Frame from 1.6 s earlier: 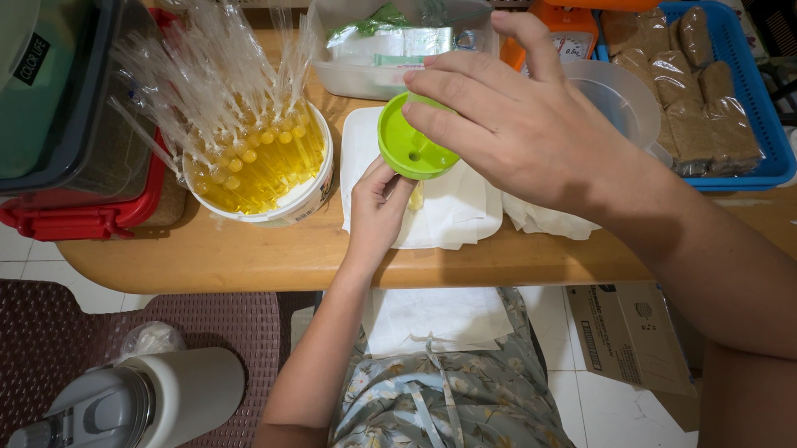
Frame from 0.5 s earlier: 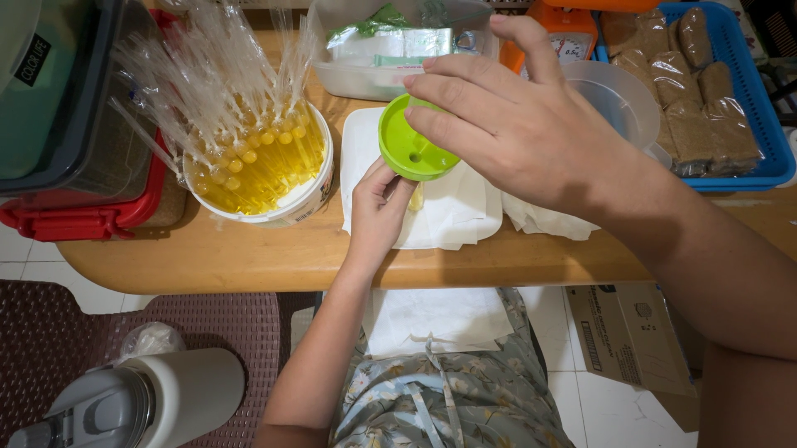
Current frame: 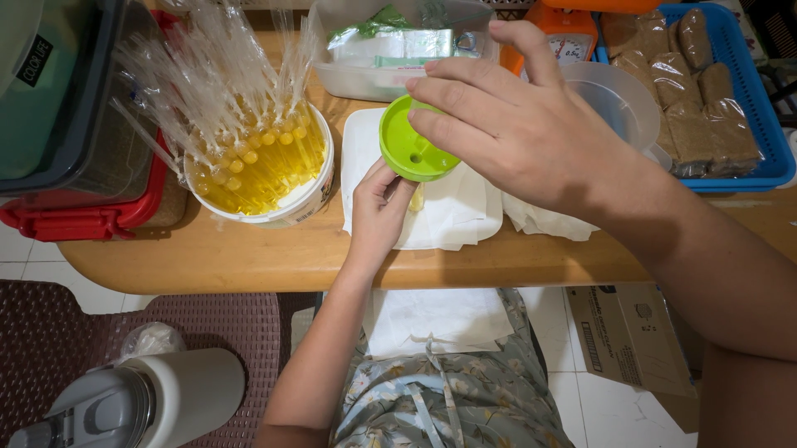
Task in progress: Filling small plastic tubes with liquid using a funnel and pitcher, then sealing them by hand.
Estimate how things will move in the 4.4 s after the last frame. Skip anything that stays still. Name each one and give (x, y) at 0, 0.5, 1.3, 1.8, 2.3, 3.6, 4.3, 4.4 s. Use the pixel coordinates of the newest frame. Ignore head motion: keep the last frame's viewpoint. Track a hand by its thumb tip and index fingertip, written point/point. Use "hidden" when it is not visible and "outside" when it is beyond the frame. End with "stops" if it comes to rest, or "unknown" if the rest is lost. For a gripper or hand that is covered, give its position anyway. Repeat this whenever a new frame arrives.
right hand: (441, 107)/(422, 114) (445, 109)/(422, 111) (444, 107)/(418, 112) (450, 109)/(417, 114) (455, 115)/(414, 117) (443, 116)/(419, 120) stops

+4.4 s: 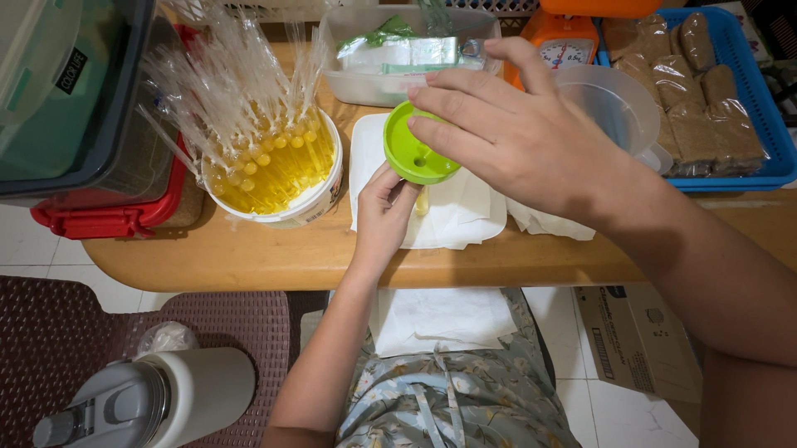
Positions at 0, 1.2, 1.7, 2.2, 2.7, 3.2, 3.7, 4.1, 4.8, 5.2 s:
green plastic funnel: (423, 146) (422, 144) (422, 144) (421, 143) (408, 138) (413, 136) (417, 134) (416, 125) (440, 127) (439, 127)
small clear measuring cup: (432, 115) hidden (416, 106) (422, 108) (497, 125) (459, 165) stops
left hand: (420, 173)/(427, 172) (418, 176)/(426, 174) (418, 175)/(427, 173) (419, 174)/(426, 172) (408, 175)/(412, 180) (408, 172)/(414, 159) (411, 171)/(417, 158) (409, 168)/(416, 155) (420, 169)/(437, 174) (420, 170)/(432, 185)
right hand: (446, 117)/(421, 122) (455, 109)/(418, 101) (455, 108)/(419, 102) (460, 122)/(420, 111) (480, 121)/(493, 81) (456, 175)/(466, 153) (434, 225)/(434, 217) (442, 226)/(437, 208) (485, 140)/(473, 138) (478, 141)/(473, 138)

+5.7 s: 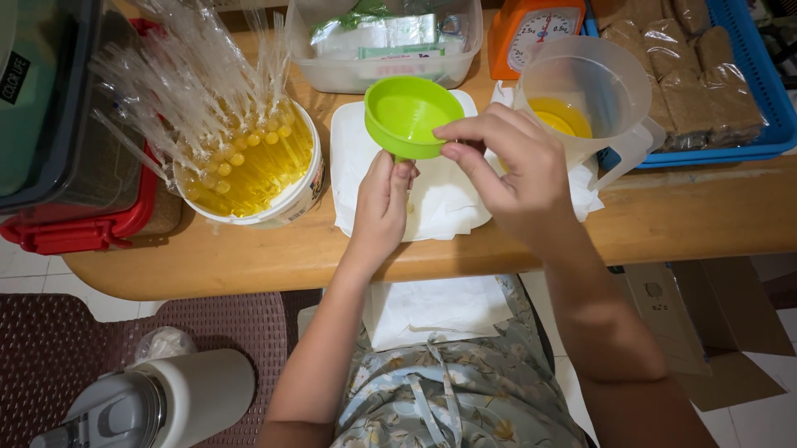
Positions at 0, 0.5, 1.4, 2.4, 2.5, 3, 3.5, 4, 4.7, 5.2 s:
green plastic funnel: (413, 118) (418, 114) (416, 112) (401, 133) (409, 113) (400, 112) (410, 111) stops
left hand: (399, 164)/(412, 176) (399, 164)/(418, 178) (407, 166)/(418, 183) (386, 176)/(407, 182) (388, 165)/(408, 175) (379, 156)/(403, 166) (381, 156)/(406, 140) (390, 157)/(386, 155) (373, 154)/(378, 134) (393, 162)/(411, 181)
right hand: (447, 145)/(442, 139) (475, 115)/(459, 115) (463, 120)/(449, 125) (440, 168)/(424, 165) (453, 147)/(432, 149) (424, 106)/(418, 110) (441, 100)/(430, 80) (404, 155)/(402, 145) (399, 157)/(395, 148) (400, 154)/(392, 153)

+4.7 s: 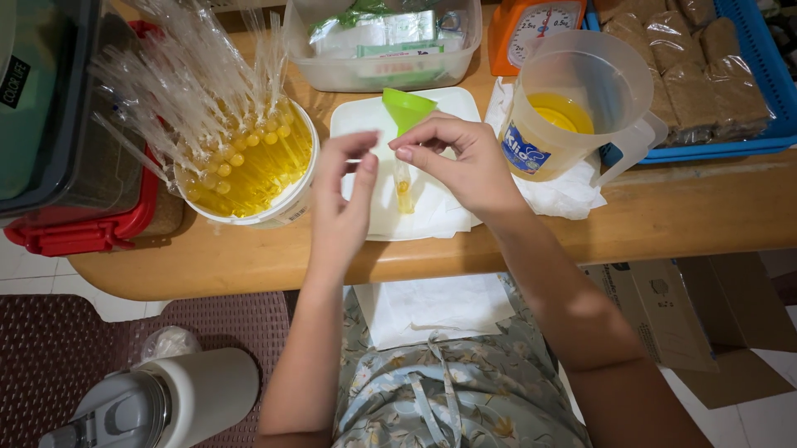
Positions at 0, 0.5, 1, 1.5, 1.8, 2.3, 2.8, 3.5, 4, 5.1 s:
left hand: (371, 152)/(376, 131) (392, 159)/(411, 178) (392, 155)/(414, 174) (392, 138)/(411, 153) (399, 152)/(415, 170) (397, 151)/(415, 162) (396, 167)/(415, 186) (393, 168)/(407, 185) (399, 162)/(419, 178) (402, 156)/(396, 135)
right hand: (398, 154)/(394, 145) (399, 151)/(391, 150) (416, 131)/(403, 132) (429, 135)/(417, 105) (405, 131)/(390, 127) (400, 137)/(387, 137) (411, 134)/(398, 141) (416, 130)/(408, 76) (411, 159)/(401, 126) (408, 150)/(404, 142)

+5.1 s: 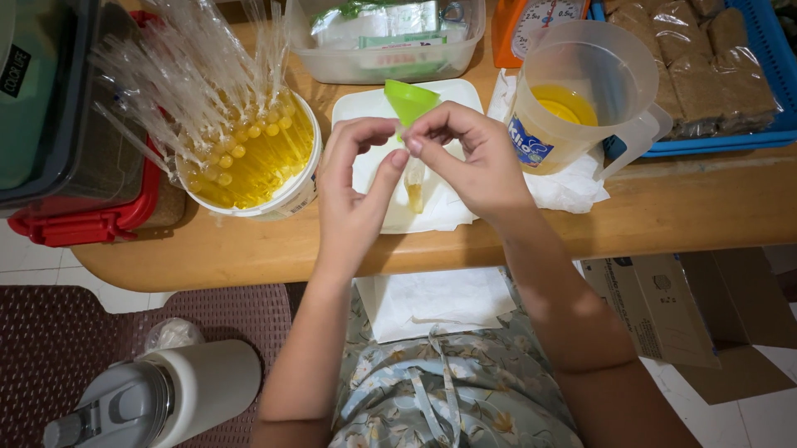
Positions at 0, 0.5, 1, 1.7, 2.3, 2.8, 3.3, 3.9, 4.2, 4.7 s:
clear plastic tube with yellow liquid: (413, 177) (410, 175) (413, 175) (417, 182) (420, 185) (417, 183) (414, 185) (406, 182) (397, 176) (401, 177)
left hand: (403, 148)/(397, 127) (406, 139)/(404, 136) (407, 137)/(401, 128) (413, 149)/(426, 123) (413, 154)/(434, 166) (408, 163)/(431, 175) (411, 150)/(433, 161) (398, 154)/(412, 175) (392, 147)/(405, 169) (391, 148)/(411, 168)
right hand: (409, 143)/(405, 134) (414, 137)/(406, 141) (415, 132)/(403, 123) (409, 130)/(399, 125) (421, 124)/(407, 123) (416, 120)/(403, 118) (414, 122)/(400, 124) (429, 121)/(417, 55) (454, 127)/(442, 90) (446, 147)/(427, 126)

